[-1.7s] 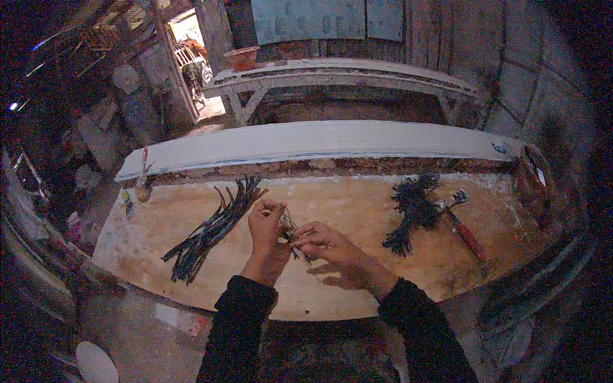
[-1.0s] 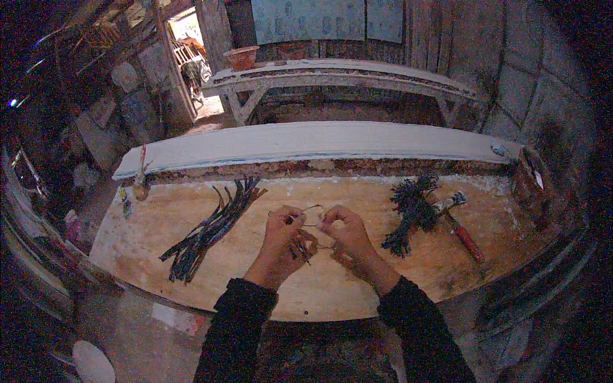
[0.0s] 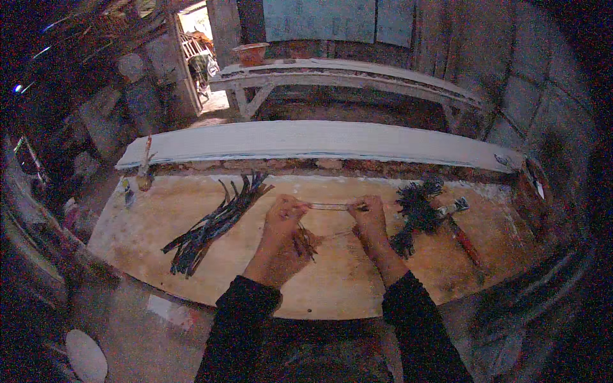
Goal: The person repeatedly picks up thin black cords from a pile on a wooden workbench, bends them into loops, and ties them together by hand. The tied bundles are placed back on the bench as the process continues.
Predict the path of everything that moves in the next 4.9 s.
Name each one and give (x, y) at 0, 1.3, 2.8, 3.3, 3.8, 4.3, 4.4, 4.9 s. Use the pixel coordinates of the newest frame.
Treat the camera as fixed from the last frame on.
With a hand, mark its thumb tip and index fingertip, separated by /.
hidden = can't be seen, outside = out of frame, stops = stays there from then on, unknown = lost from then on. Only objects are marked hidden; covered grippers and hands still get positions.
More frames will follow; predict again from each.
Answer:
thin black cord loop: (329, 207) (310, 216) (311, 216) (311, 216) (302, 202) stops
wide black strip: hidden (230, 210) (219, 186) (272, 192) (327, 218) (326, 226) (324, 226) (322, 222)
left hand: (307, 208)/(304, 208) (246, 215)/(243, 210) (216, 192)/(216, 189) (266, 199)/(267, 194) (322, 238)/(330, 232) (319, 221)/(316, 212) stops
right hand: (348, 206)/(355, 209) (324, 222)/(324, 220) (327, 222)/(327, 225) (325, 224)/(326, 225) (328, 215)/(320, 216) (321, 224)/(326, 225) (320, 226)/(324, 228) (318, 228)/(327, 227)

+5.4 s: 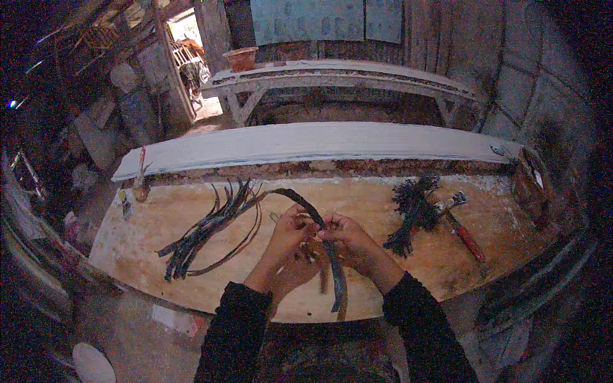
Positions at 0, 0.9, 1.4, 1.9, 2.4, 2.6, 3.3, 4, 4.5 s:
wide black strip: (322, 228) (324, 228) (323, 223) (322, 224) (320, 227) (321, 224) (320, 224) (318, 236) (323, 244)
left hand: (319, 224)/(314, 213) (319, 225)/(316, 214) (320, 225)/(319, 214) (318, 223)/(320, 215) (319, 219)/(316, 221) (322, 219)/(318, 221) (317, 219)/(313, 217) (318, 222)/(313, 220) (322, 228)/(316, 227)
right hand: (320, 232)/(321, 227) (324, 230)/(325, 227) (323, 228)/(321, 222) (324, 223)/(324, 219) (321, 222)/(325, 226) (323, 222)/(326, 224) (324, 226)/(328, 223) (321, 225)/(327, 225) (329, 215)/(331, 217)

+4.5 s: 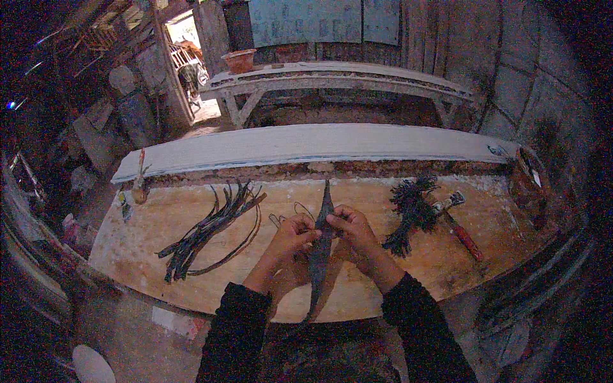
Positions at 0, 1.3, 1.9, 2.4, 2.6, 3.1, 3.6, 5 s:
wide black strip: (320, 247) (325, 252) (314, 231) (311, 215) (307, 210) (309, 210) (308, 206) (309, 195)
left hand: (319, 231)/(313, 230) (310, 219)/(303, 226) (292, 208)/(287, 206) (308, 220)/(303, 217) (303, 216)/(298, 211) (313, 223)/(309, 209) (310, 221)/(303, 208) (312, 229)/(307, 210)
right hand: (325, 218)/(328, 220) (319, 224)/(322, 224) (314, 236)/(314, 236) (317, 227)/(319, 225) (316, 232)/(318, 230) (319, 226)/(320, 225) (314, 234)/(316, 224) (316, 230)/(319, 216)

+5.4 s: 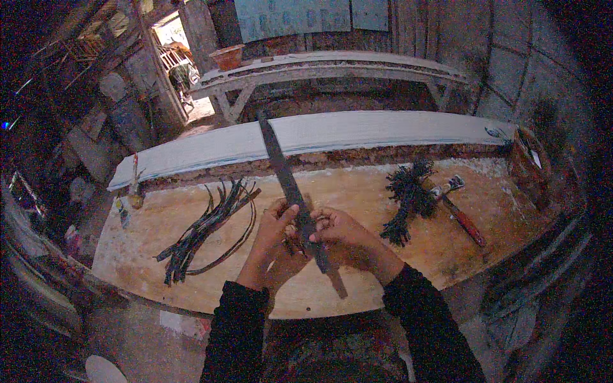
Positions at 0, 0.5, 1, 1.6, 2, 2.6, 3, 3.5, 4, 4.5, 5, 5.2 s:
wide black strip: (294, 196) (307, 218) (310, 219) (311, 220) (311, 220) (292, 224) (170, 242) (304, 218) (313, 222) (313, 220) (318, 224) (319, 227)
narrow black strip: hidden hidden hidden hidden hidden (313, 211) (329, 213) (341, 230) (347, 193) stops
left hand: (297, 208)/(297, 203) (312, 221)/(313, 222) (313, 220)/(310, 220) (315, 223)/(316, 219) (316, 223)/(319, 218) (274, 205)/(278, 200) (151, 218)/(151, 217) (304, 215)/(304, 216) (315, 224)/(313, 220) (314, 224)/(313, 224) (321, 227)/(322, 223) (316, 225)/(318, 222)
right hand: (310, 239)/(308, 220) (315, 218)/(315, 217) (318, 220)/(319, 224) (316, 226)/(321, 226) (316, 226)/(325, 225) (321, 231)/(325, 233) (336, 222)/(343, 221) (331, 211)/(333, 214) (320, 221)/(320, 224) (319, 225)/(322, 225) stops

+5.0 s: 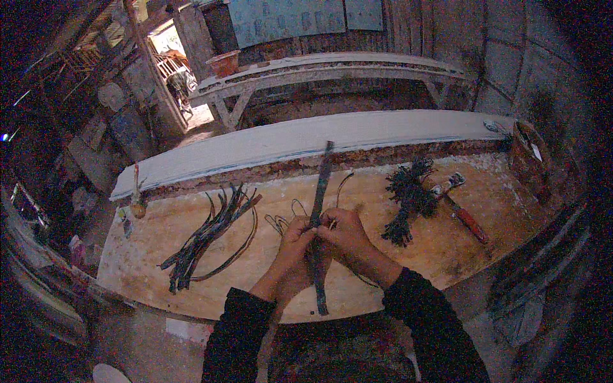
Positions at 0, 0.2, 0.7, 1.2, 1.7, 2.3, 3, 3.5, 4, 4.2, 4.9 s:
wide black strip: (315, 226) (316, 228) (195, 223) (301, 210) (317, 220) (320, 220) (323, 223) (226, 203) (245, 204) (311, 210) (308, 213)
narrow black strip: hidden hidden (321, 216) (335, 224) (353, 246) stops
narrow black strip: hidden hidden hidden hidden hidden hidden hidden (320, 225) (346, 229) (352, 239) (352, 239)
left hand: (318, 228)/(319, 225) (313, 227)/(315, 224) (148, 210)/(158, 196) (298, 210)/(299, 211) (317, 219)/(316, 218) (318, 222)/(316, 221) (321, 226)/(321, 224) (177, 212)/(188, 203) (244, 210)/(244, 204) (303, 214)/(303, 208) (275, 210)/(277, 204)
right hand: (316, 230)/(322, 227) (319, 228)/(325, 226) (329, 225)/(335, 223) (331, 216)/(336, 214) (318, 220)/(322, 224) (322, 224)/(328, 223) (324, 225)/(334, 220) (334, 227)/(341, 225) (336, 216)/(343, 212) (359, 184)/(338, 199) (336, 216)/(336, 222)

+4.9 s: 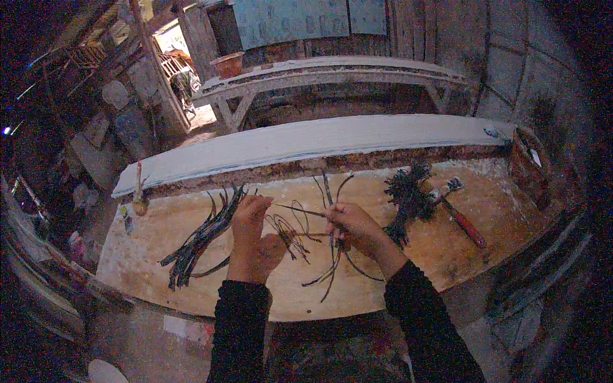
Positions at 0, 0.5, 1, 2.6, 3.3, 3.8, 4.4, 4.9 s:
wide black strip: (299, 210) (305, 194) (312, 194) (300, 209) (297, 208) (289, 207) (303, 209) (306, 231)
left hand: (267, 206)/(268, 200) (269, 221)/(258, 203) (274, 225)/(269, 218) (308, 218)/(309, 220) (304, 212)/(303, 218) (301, 213)/(298, 217) (307, 224)/(304, 222) (304, 226)/(300, 219)
right hand: (326, 213)/(327, 220) (362, 186)/(356, 195) (383, 176)/(375, 165) (313, 225)/(315, 225) (313, 231)/(310, 225) (314, 219)/(312, 223) (312, 235)/(310, 227) (313, 237)/(307, 232)

